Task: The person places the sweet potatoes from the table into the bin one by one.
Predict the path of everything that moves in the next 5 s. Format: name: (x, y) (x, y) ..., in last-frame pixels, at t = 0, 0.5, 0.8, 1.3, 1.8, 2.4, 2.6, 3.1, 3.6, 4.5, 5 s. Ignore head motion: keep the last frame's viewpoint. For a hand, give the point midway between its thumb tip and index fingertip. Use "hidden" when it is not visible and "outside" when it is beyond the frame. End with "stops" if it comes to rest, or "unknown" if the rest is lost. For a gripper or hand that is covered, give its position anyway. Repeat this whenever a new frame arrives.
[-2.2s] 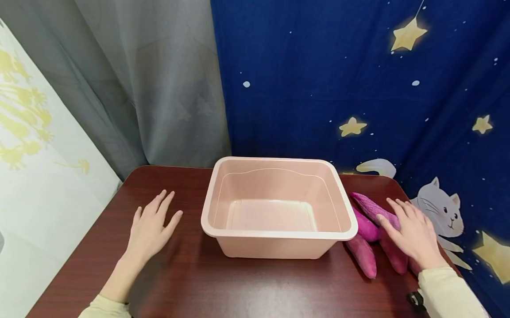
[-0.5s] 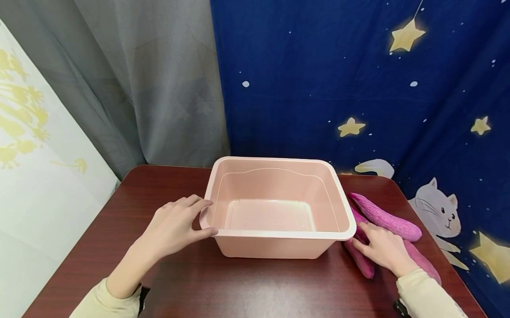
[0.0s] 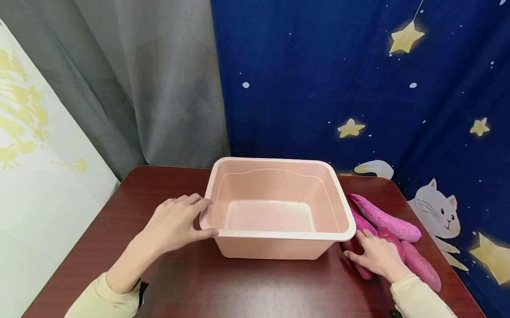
short dark red sweet potato: (359, 258) (359, 258) (359, 256) (359, 255) (361, 254) (369, 252) (372, 251) (384, 244) (393, 237) (398, 209) (386, 191)
right hand: (346, 246) (347, 248) (349, 249) (349, 248) (352, 249) (361, 250) (364, 248) (375, 243) (387, 237) (396, 208) (384, 190)

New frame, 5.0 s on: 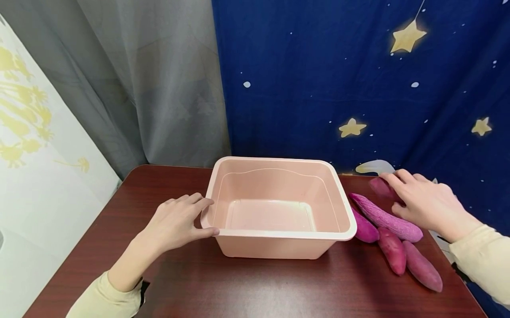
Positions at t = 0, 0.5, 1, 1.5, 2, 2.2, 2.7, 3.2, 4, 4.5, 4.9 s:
short dark red sweet potato: (387, 191) (368, 176) (347, 171) (328, 165) (314, 164) (308, 163) (295, 166) (284, 172) (266, 183) (262, 190) (257, 197)
right hand: (385, 190) (364, 174) (342, 168) (323, 163) (306, 162) (300, 163) (287, 166) (276, 172) (260, 185) (255, 192) (252, 198)

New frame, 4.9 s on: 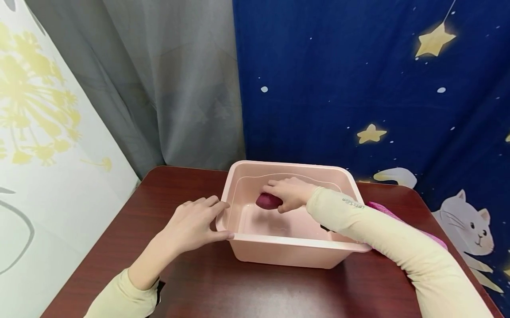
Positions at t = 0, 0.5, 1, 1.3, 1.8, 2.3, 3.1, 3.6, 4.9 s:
short dark red sweet potato: (273, 202) (277, 211) (279, 216) (279, 221) (280, 224) (289, 224) stops
right hand: (266, 203) (267, 212) (271, 218) (272, 222) (271, 224) (273, 217) (281, 194) (300, 184) (361, 189)

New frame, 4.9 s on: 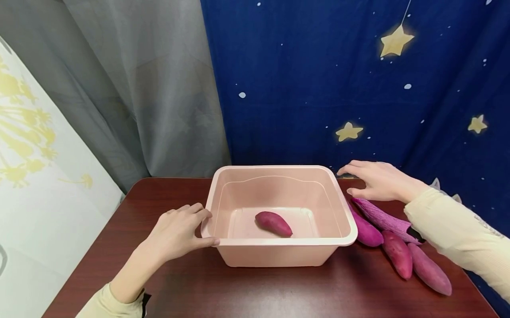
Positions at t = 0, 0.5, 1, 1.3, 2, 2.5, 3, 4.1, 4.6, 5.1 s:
long curved magenta sweet potato: (363, 230) (363, 230) (363, 230) (363, 230) (363, 230) (363, 230) (363, 230) (358, 228) (357, 227) (355, 220)
right hand: (339, 184) (355, 190) (360, 200) (363, 211) (359, 218) (350, 219) (344, 220) stops

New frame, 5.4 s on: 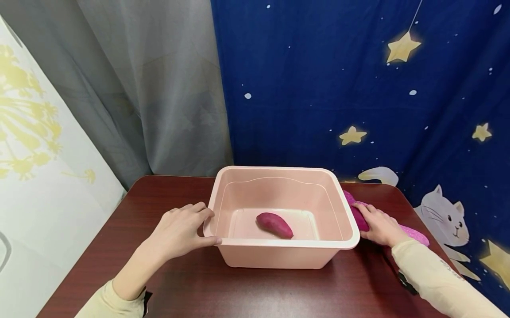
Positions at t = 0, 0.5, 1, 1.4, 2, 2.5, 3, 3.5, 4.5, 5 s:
long curved magenta sweet potato: (358, 214) (368, 208) (376, 196) (380, 190) (379, 179) (366, 173) (352, 167) (327, 166) (289, 174) (274, 180)
right hand: (351, 220) (366, 215) (378, 208) (383, 202) (385, 191) (374, 184) (361, 178) (337, 175) (299, 179) (283, 185)

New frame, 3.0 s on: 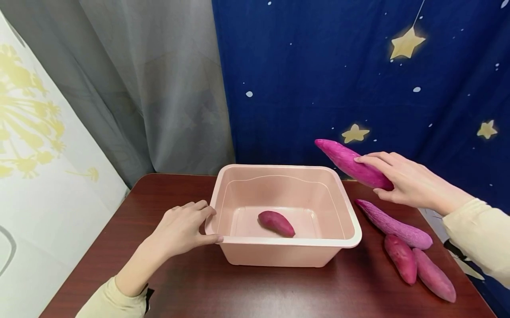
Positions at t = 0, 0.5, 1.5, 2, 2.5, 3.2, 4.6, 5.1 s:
long curved magenta sweet potato: (354, 165) (329, 165) (290, 173) (275, 179) (267, 186) (259, 198) (263, 218) (259, 223)
right hand: (364, 176) (339, 174) (300, 178) (284, 183) (273, 190) (263, 202) (266, 220) (265, 220)

